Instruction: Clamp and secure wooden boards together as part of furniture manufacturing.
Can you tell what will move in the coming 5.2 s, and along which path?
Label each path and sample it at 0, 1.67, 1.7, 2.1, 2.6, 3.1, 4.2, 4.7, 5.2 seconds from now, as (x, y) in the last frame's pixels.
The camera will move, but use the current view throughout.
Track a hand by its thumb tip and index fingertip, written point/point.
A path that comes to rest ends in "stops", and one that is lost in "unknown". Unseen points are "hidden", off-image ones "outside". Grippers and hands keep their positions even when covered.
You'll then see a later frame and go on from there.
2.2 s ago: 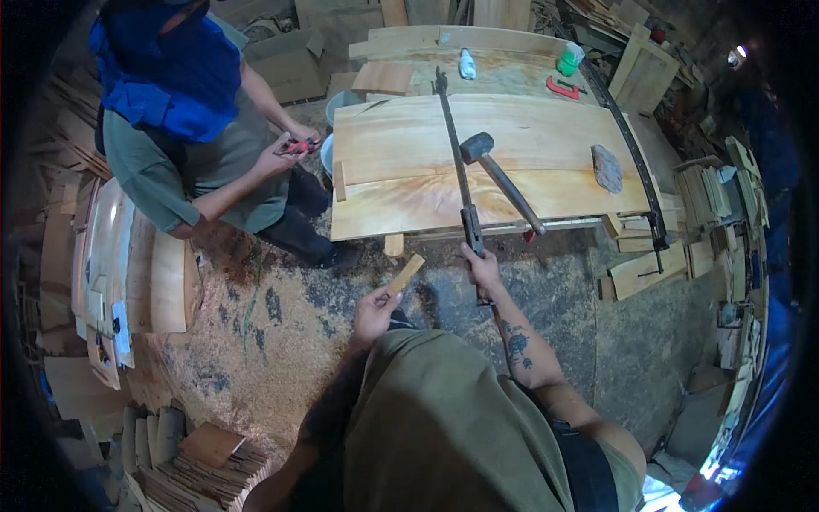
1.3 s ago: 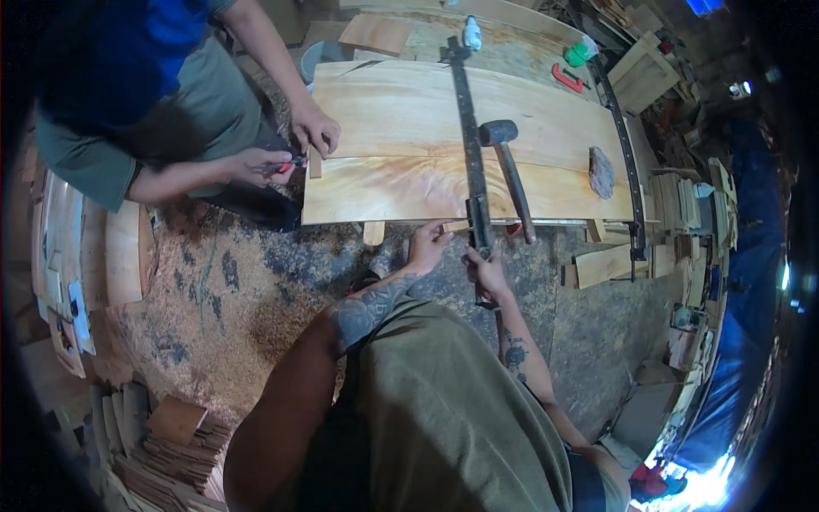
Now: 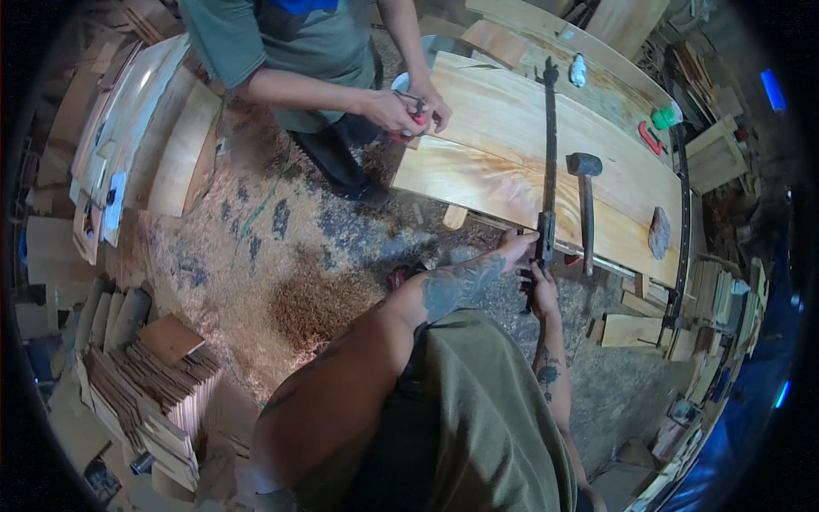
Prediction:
long metal bar clamp with crank handle: (550, 183) (543, 191) (543, 190) (541, 198) (550, 195) (552, 194) (554, 195) (549, 199) (545, 199)
right hand: (533, 265)/(528, 266) (534, 310)/(520, 309) (534, 309)/(519, 309) (538, 306)/(529, 305) (541, 269)/(542, 277) (545, 267)/(544, 277) (564, 296)/(567, 302) (539, 308)/(535, 307) (488, 317)/(490, 310)

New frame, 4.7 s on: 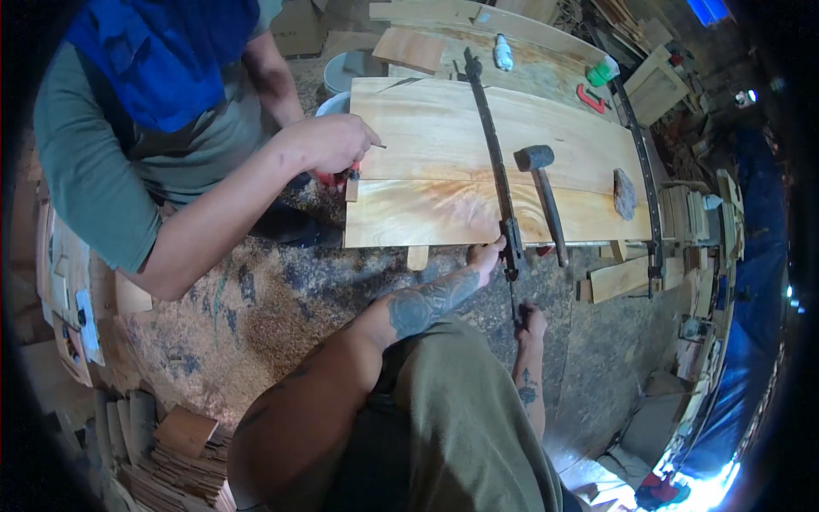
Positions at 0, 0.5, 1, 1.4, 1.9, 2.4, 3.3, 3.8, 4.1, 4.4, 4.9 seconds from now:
left hand: (503, 237)/(501, 245) (501, 240)/(498, 246) (500, 240)/(497, 246) (495, 240)/(491, 245) (493, 240)/(493, 244) (494, 243)/(492, 244) (485, 239)/(484, 243) (497, 248)/(497, 251) (492, 241)/(489, 244) stops
right hand: (524, 304)/(520, 303) (478, 334)/(478, 326) (535, 317)/(525, 307) (484, 345)/(488, 329) (530, 311)/(521, 307) (494, 345)/(485, 335) (517, 337)/(521, 327) (530, 327)/(521, 320) (531, 342)/(510, 334) (521, 332)/(492, 324) (512, 324)/(475, 328)

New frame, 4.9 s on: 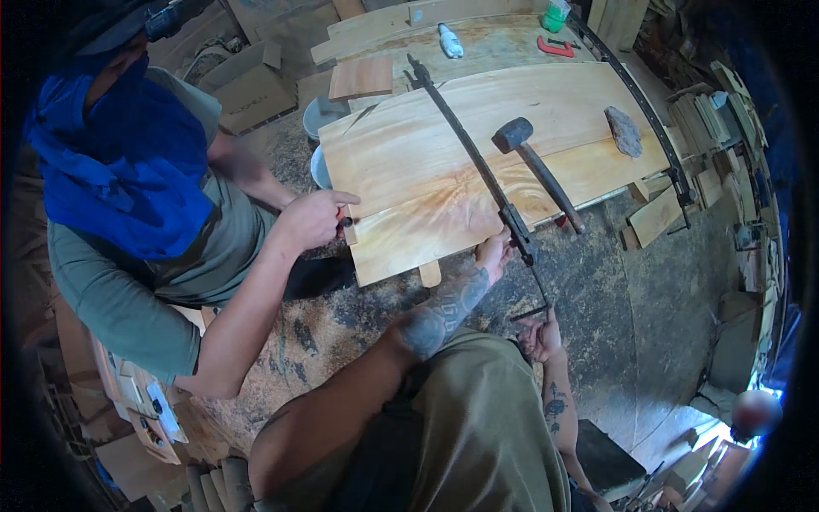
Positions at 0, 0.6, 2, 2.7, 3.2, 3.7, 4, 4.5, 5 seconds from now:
right hand: (554, 306)/(517, 320) (579, 316)/(581, 301) (550, 298)/(528, 306) (562, 318)/(569, 307) (539, 318)/(520, 318) (523, 318)/(517, 314) (561, 305)/(554, 294) (569, 299)/(572, 291) (552, 336)/(548, 326)

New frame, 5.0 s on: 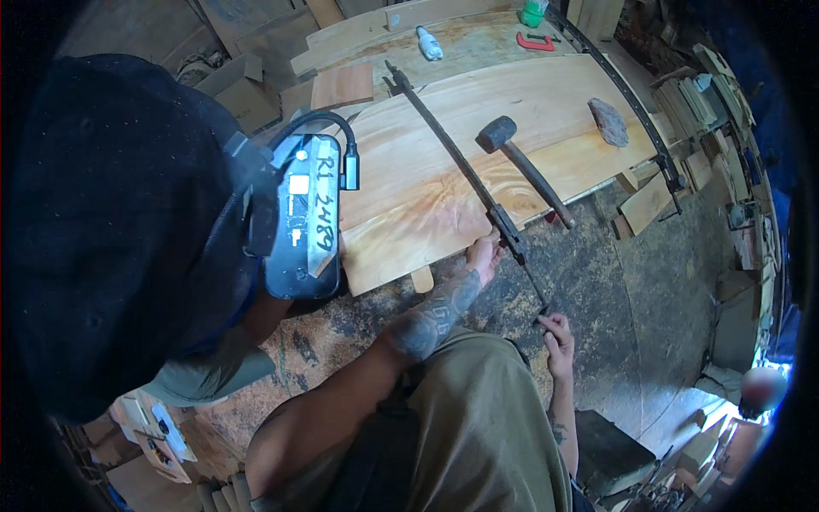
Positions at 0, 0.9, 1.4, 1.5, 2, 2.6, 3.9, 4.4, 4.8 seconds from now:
right hand: (547, 332)/(543, 323) (576, 293)/(572, 284) (519, 338)/(519, 326) (534, 323)/(516, 327) (562, 291)/(561, 285) (553, 301)/(531, 301) (553, 313)/(544, 318) (535, 290)/(540, 291) (532, 291)/(537, 298)

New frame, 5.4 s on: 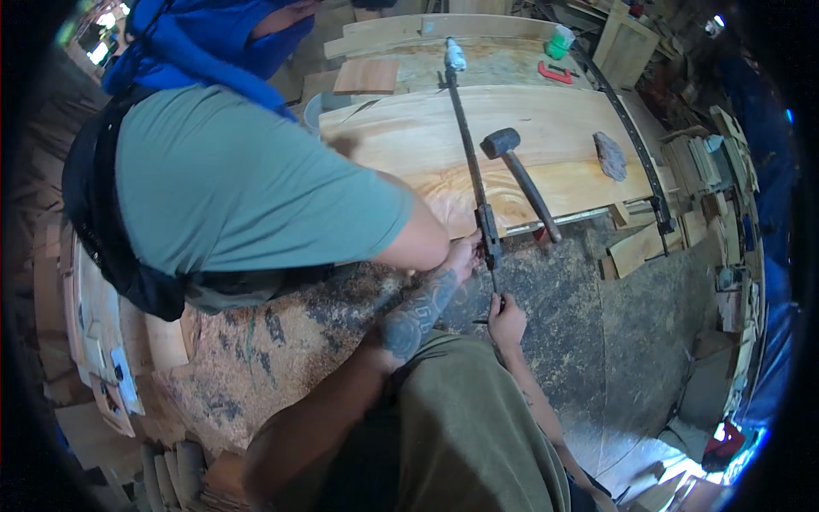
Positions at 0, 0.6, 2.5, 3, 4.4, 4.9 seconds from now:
left hand: (479, 232)/(483, 238) (467, 230)/(469, 236) stops
right hand: (496, 297)/(500, 303) (486, 299)/(492, 303) (538, 347)/(532, 352) (527, 350)/(522, 352) (519, 349)/(512, 353) (519, 350)/(513, 354)

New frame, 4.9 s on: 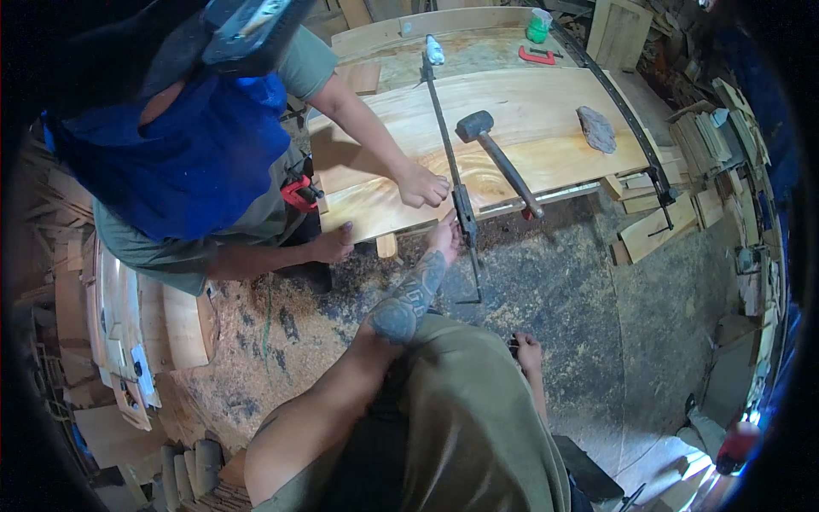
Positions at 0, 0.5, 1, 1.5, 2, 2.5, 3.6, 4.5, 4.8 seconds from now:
small flat wooden strip: hidden hidden hidden hidden (379, 339) (421, 276) hidden hidden hidden
left hand: (453, 209)/(457, 216) (450, 213)/(456, 211) (435, 204)/(435, 215) (419, 213)/(424, 224) (362, 335)/(368, 339) (414, 280)/(415, 275) (473, 213)/(474, 221) (455, 217)/(462, 219) (463, 217)/(462, 219)
right hand: (518, 335)/(513, 339) (520, 336)/(514, 340) (523, 364)/(517, 369) (483, 429)/(489, 428) (560, 375)/(554, 379) (518, 291)/(515, 289) (491, 299)/(487, 301) (502, 294)/(496, 293) (502, 303)/(486, 314)

